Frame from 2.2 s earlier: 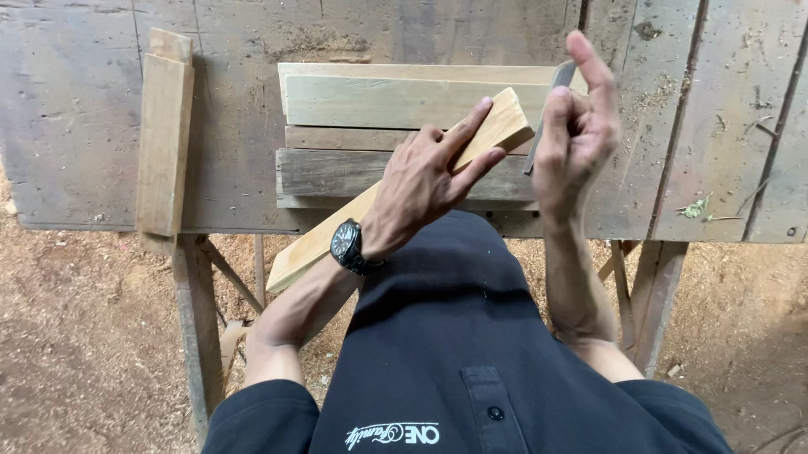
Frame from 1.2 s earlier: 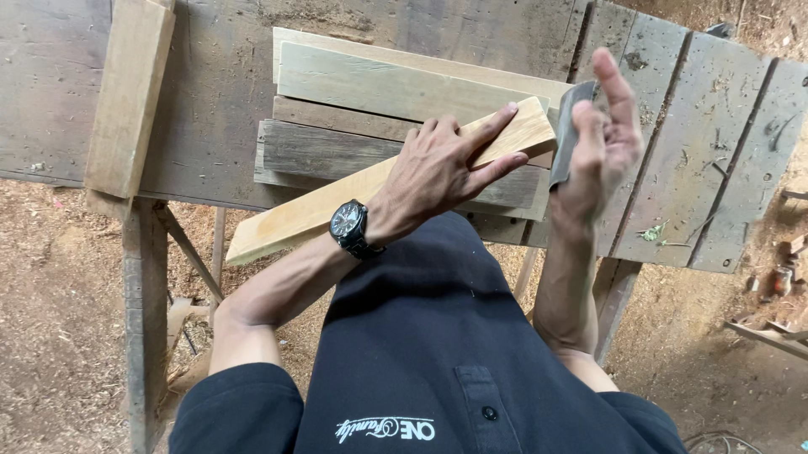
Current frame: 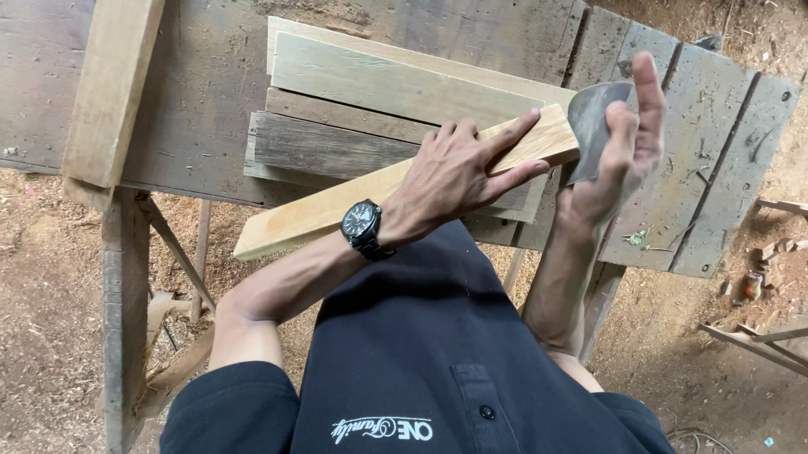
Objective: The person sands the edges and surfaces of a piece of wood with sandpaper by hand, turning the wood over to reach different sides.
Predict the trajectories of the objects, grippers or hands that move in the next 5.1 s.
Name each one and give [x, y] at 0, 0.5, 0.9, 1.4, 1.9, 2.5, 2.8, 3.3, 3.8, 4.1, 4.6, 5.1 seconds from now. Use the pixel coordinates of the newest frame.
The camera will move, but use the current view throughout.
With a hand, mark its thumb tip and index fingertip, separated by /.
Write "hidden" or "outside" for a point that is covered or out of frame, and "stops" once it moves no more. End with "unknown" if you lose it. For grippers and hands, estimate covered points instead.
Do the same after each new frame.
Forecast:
gray sandpaper sheet: [595, 129] [590, 134] [577, 153] [581, 141] [581, 125] [572, 142] [576, 134] [591, 126] [604, 111] stops
left hand: [537, 180]/[533, 112] [534, 174]/[533, 107] [531, 170]/[528, 103] [529, 176]/[531, 107] [528, 168]/[529, 104] [525, 163]/[521, 99] [524, 165]/[521, 100] [531, 167]/[531, 98] [537, 163]/[536, 93] [540, 163]/[539, 90] [541, 158]/[536, 84] [542, 154]/[538, 83]
right hand: [616, 112]/[648, 70] [609, 105]/[647, 59] [596, 128]/[623, 91] [597, 118]/[628, 74] [600, 103]/[628, 62] [587, 121]/[612, 86] [592, 115]/[620, 81] [608, 106]/[640, 68] [627, 90]/[669, 48] [627, 85]/[663, 47] stops

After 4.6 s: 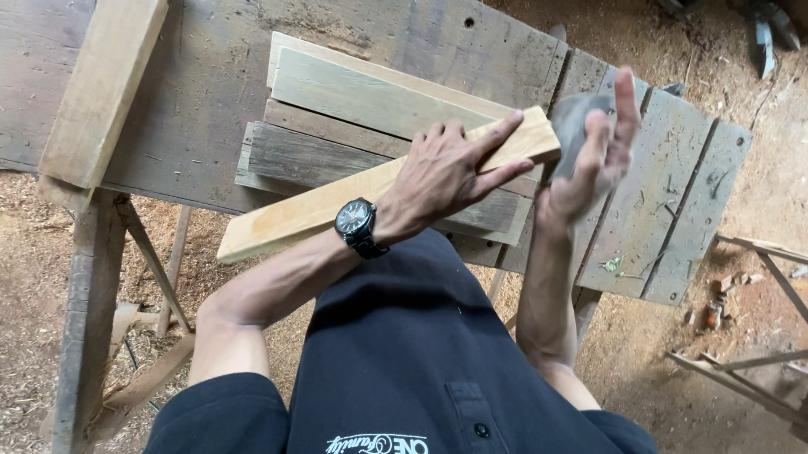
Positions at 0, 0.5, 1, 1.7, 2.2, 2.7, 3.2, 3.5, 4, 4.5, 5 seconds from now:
gray sandpaper sheet: [577, 135] [576, 133] [571, 130] [567, 151] [562, 148] [564, 145] [572, 133] [566, 134] [575, 126] [578, 129] [552, 151]
left hand: [524, 176]/[518, 109] [524, 172]/[520, 108] [521, 169]/[516, 107] [519, 171]/[516, 105] [511, 170]/[511, 108] [509, 178]/[511, 117] [517, 176]/[517, 116] [512, 174]/[513, 114] [518, 172]/[516, 111] [523, 165]/[517, 100] [521, 158]/[510, 92]
right hand: [594, 118]/[626, 80] [596, 119]/[625, 80] [578, 133]/[610, 93] [581, 129]/[612, 90] [578, 121]/[603, 82] [575, 125]/[597, 80] [590, 106]/[614, 63] [579, 109]/[602, 64] [592, 109]/[625, 70] [595, 102]/[639, 58] [585, 109]/[617, 73]

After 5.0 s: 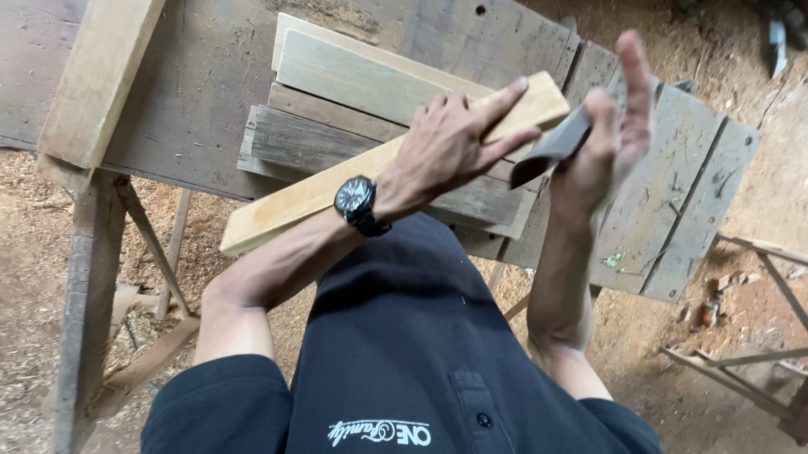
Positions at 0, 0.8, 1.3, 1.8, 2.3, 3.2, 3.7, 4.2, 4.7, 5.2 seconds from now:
gray sandpaper sheet: [562, 139] [588, 107] [584, 117] [581, 126] [573, 134] [575, 118] [577, 126] [580, 115] [576, 124] [579, 109]
left hand: [531, 144]/[521, 76] [531, 156]/[527, 90] [532, 155]/[528, 90] [536, 144]/[532, 74] [530, 148]/[525, 81] [526, 152]/[520, 88] [530, 146]/[525, 80] [529, 142]/[522, 73] [524, 153]/[521, 84] [523, 161]/[519, 92]
right hand: [598, 95]/[633, 58] [611, 78]/[650, 32] [603, 103]/[640, 59] [603, 100]/[629, 65] [599, 106]/[626, 73] [597, 86]/[634, 42] [598, 91]/[632, 48] [598, 84]/[634, 44] [594, 105]/[623, 67] [596, 89]/[627, 47]

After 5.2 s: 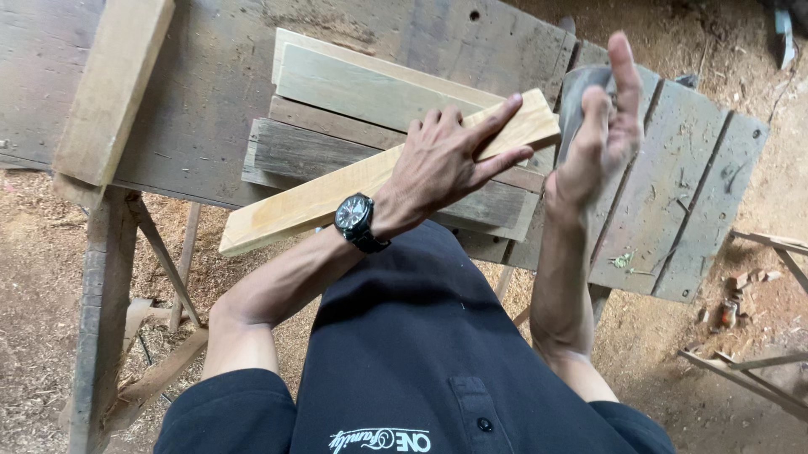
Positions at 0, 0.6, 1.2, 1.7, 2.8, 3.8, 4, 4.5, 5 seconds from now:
pale yellow wooden slat: [391, 173] [407, 172] [462, 165] [472, 161] [466, 172] [478, 177] [474, 175] [473, 146] [470, 146]
gray sandpaper sheet: [578, 111] [567, 90] [576, 171] [569, 162] [510, 212] [543, 187] [546, 171] [561, 122] [575, 101]
left hand: [522, 164]/[517, 97] [518, 160]/[517, 95] [507, 174]/[509, 107] [505, 170]/[507, 108] [487, 188]/[504, 116] [492, 192]/[509, 122] [493, 192]/[507, 120] [517, 162]/[490, 74] [527, 114]/[509, 92]
right hand: [594, 90]/[624, 47] [590, 77]/[618, 36] [535, 208]/[555, 170] [540, 182]/[559, 143] [530, 221]/[538, 186] [540, 187]/[560, 150] [556, 172]/[574, 119] [564, 145]/[584, 125] [580, 110]/[574, 103]

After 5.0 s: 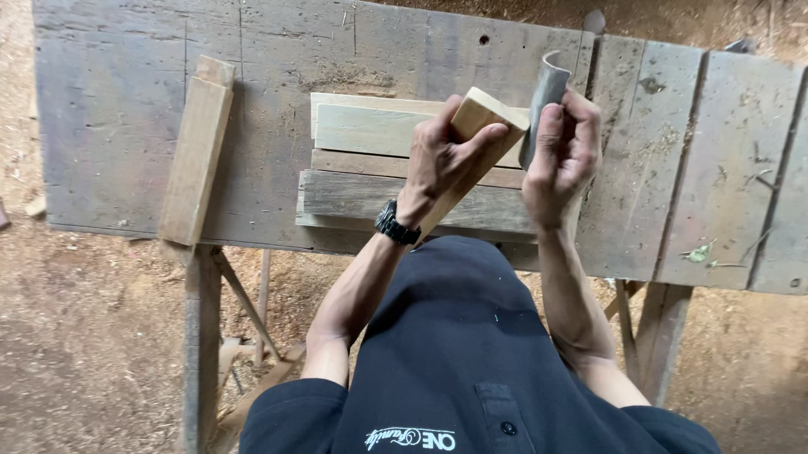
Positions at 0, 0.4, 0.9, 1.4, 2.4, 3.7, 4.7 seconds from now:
gray sandpaper sheet: [545, 107] [549, 110] [541, 87] [536, 94] [513, 72] [520, 75] [513, 85]
left hand: [500, 128]/[483, 111] [500, 126]/[477, 118] [497, 110]/[486, 101] [496, 111]/[484, 98] [476, 98]/[490, 110] [472, 79]/[483, 120] [460, 92]/[480, 122]
right hand: [550, 115]/[546, 109] [537, 129]/[536, 130] [545, 76]/[541, 83] [532, 93]/[531, 102] [513, 72]/[513, 79] [519, 69]/[521, 74] [516, 102]/[518, 106]

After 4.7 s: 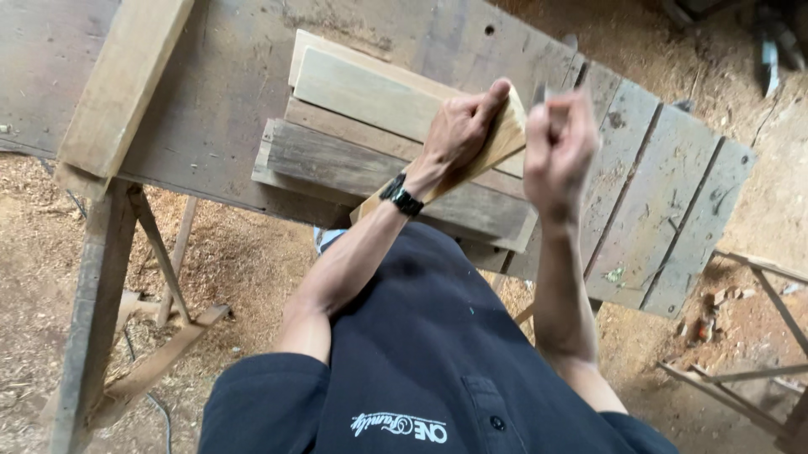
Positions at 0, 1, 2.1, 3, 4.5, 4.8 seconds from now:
gray sandpaper sheet: [545, 101] [554, 93] [535, 106] [543, 85] [543, 80] [541, 94]
left hand: [497, 92]/[492, 125] [508, 89]/[486, 134] [489, 91]/[483, 132] [492, 79]/[477, 127] stops
right hand: [543, 118]/[544, 122] [539, 97]/[537, 103] [529, 115]/[526, 122] [532, 92]/[533, 101] [541, 101]/[545, 112] [539, 109]/[542, 116]

